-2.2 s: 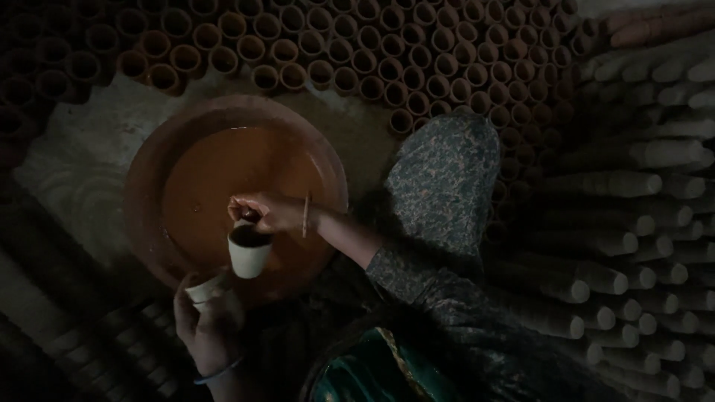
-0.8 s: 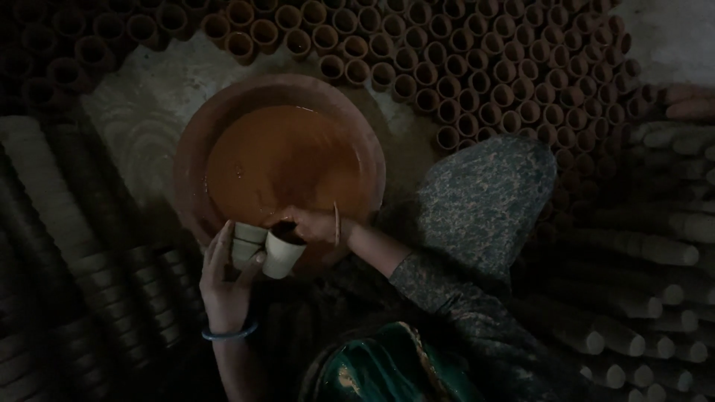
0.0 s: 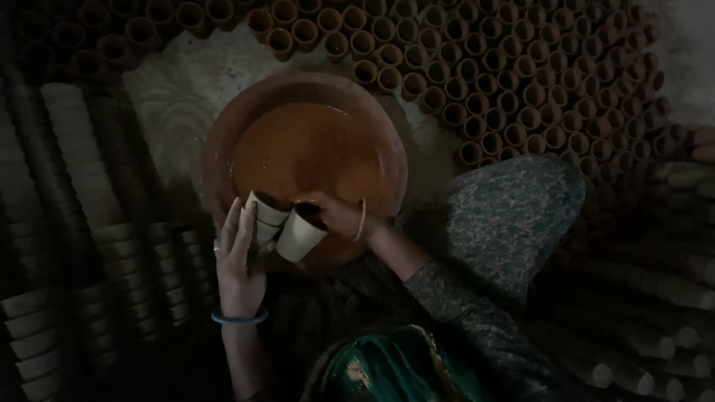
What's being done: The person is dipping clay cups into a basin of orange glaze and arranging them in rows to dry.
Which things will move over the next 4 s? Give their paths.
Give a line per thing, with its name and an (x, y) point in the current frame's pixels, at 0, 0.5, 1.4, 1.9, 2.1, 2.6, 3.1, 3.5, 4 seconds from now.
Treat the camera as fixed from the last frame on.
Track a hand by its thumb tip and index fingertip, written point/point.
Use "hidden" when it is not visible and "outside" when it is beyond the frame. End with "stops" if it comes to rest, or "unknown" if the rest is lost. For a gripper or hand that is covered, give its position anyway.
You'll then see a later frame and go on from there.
bunch of small clay cups: (285, 227) (282, 232) (261, 236) (271, 239) (280, 239) (271, 234) (258, 226) (264, 223) (282, 168)
left hand: (273, 246)/(250, 203) (259, 244)/(249, 202) (227, 243)/(225, 216) (251, 242)/(218, 215) (265, 242)/(230, 209) (258, 229)/(235, 206) (216, 239)/(232, 212) (219, 233)/(231, 211) (198, 243)/(199, 223)
right hand: (314, 219)/(288, 202) (309, 226)/(291, 205) (309, 229)/(281, 209) (315, 233)/(264, 198) (312, 237)/(277, 212) (309, 242)/(284, 225) (289, 229)/(275, 204) (285, 226)/(272, 202) (293, 180)/(270, 175)

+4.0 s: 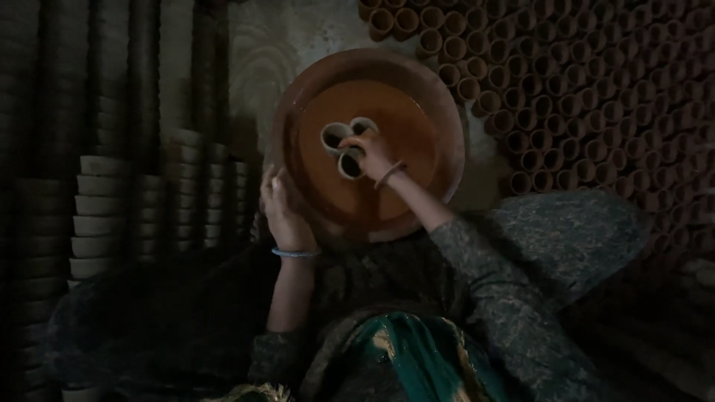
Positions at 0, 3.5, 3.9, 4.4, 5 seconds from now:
bunch of small clay cups: (351, 143) (342, 155) (348, 152) (349, 148) (350, 142)
left hand: (271, 180)/(270, 165) outside/(377, 344) (348, 211)/(359, 198) (375, 263)/(368, 250) (370, 254)/(349, 252)
right hand: (356, 158)/(337, 146) (363, 142)/(357, 151) (379, 185)/(374, 190) (375, 148)/(368, 143) (376, 144)/(366, 141)

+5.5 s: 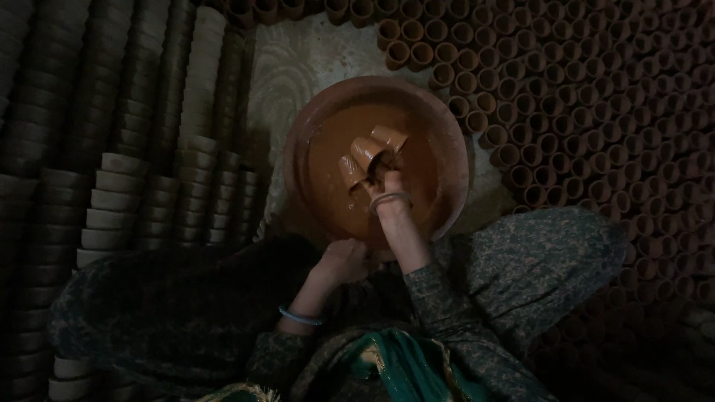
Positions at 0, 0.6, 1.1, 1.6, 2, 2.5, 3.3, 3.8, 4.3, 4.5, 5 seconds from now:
bunch of small clay cups: (370, 155) (373, 147) (374, 148) (379, 143) (383, 142) (382, 143) (383, 140) (391, 133) (365, 160) (364, 161) (370, 158)
right hand: (386, 165)/(386, 155) (399, 158)/(389, 150) (400, 156)/(388, 146) (405, 151)/(394, 140) (411, 149)/(395, 138) (408, 150)/(395, 138) (405, 150)/(393, 144) (412, 147)/(403, 142) (375, 171)/(382, 151) (373, 175)/(380, 155) (391, 168)/(380, 155)

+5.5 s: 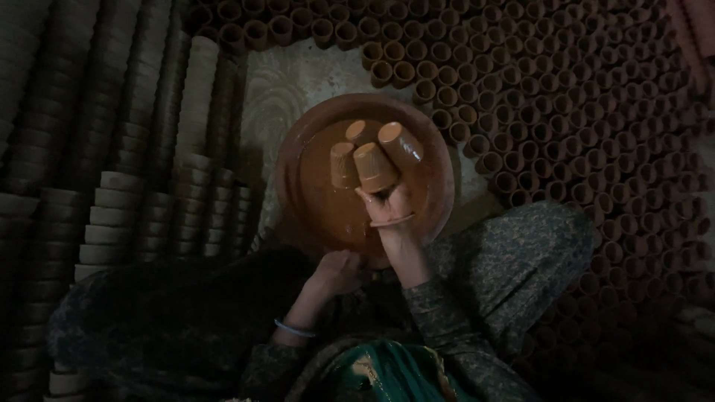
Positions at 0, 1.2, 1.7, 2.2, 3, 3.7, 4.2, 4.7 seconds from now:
bunch of small clay cups: (372, 155) (383, 149) (388, 146) (392, 145) (395, 145) (358, 168) (387, 148) (393, 146)
right hand: (396, 168)/(382, 159) (403, 162)/(392, 154) (413, 165)/(399, 155) (417, 164)/(409, 155) (426, 160)/(413, 141) (382, 178)/(378, 172) (405, 173)/(398, 168) (410, 177)/(406, 170)

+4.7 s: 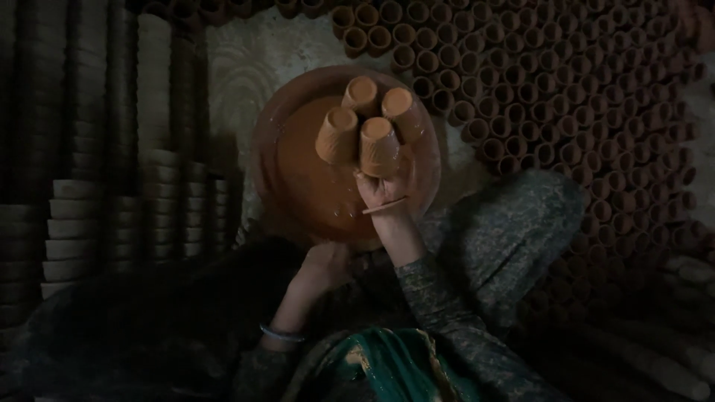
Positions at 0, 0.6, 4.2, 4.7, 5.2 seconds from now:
bunch of small clay cups: (370, 124) (339, 114) (313, 20) (273, 2) (273, 2)
left hand: (353, 268)/(340, 262) (309, 273)/(296, 259) unknown
right hand: (390, 155)/(386, 148) (375, 151)/(370, 135) (335, 57)/(334, 48) (319, 23)/(318, 21) (316, 86)/(317, 68)

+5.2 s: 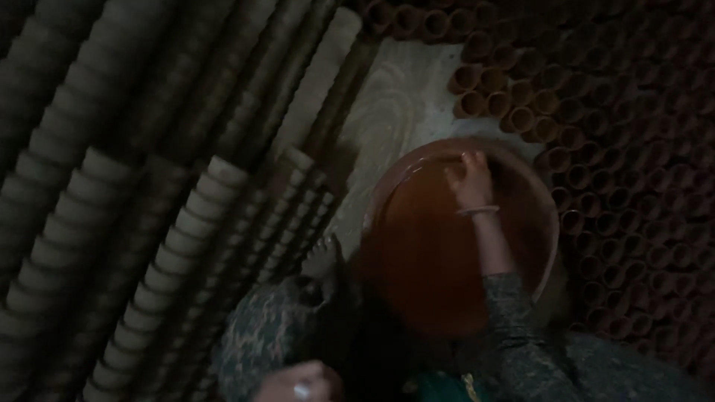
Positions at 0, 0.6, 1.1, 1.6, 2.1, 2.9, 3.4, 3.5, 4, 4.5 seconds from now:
stack of pale clay cups: hidden hidden (286, 176) (348, 170) (372, 207) (468, 244) (414, 284) (415, 301) (407, 288) (399, 294)
left hand: (308, 390)/(306, 395) (288, 180)/(280, 153) (276, 188)/(273, 145) (337, 195)/(349, 135) (214, 162)/(175, 111) (449, 298)/(443, 234) (383, 361)/(424, 293) (373, 362)/(417, 300) (366, 341)/(404, 294) (400, 372)/(417, 314)
right hand: (451, 171)/(461, 155) (383, 173)/(382, 160) (365, 194)/(360, 182) (357, 201)/(373, 155) (390, 199)/(369, 191) (496, 243)/(531, 197) (465, 236)/(456, 214) (458, 260)/(452, 246) (471, 231)/(478, 214) (408, 265)/(403, 257)

